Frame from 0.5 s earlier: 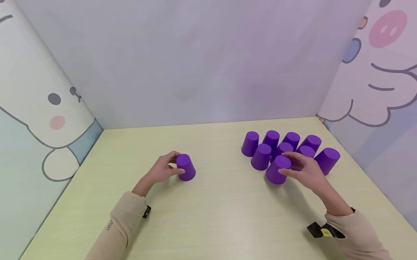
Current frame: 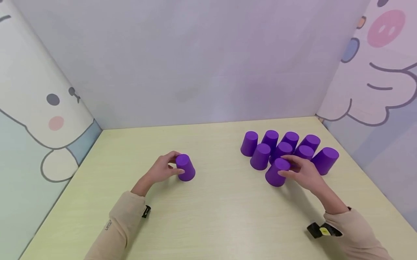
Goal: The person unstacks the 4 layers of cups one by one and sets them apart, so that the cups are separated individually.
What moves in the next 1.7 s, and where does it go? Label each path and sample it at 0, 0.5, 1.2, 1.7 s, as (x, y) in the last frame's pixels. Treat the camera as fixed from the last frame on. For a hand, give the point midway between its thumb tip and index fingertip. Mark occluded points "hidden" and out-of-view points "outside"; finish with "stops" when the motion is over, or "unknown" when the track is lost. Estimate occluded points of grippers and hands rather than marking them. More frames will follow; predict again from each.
purple plastic cup: (185, 168) (200, 163) (225, 155) hidden
left hand: (183, 166) (198, 161) (225, 152) unknown

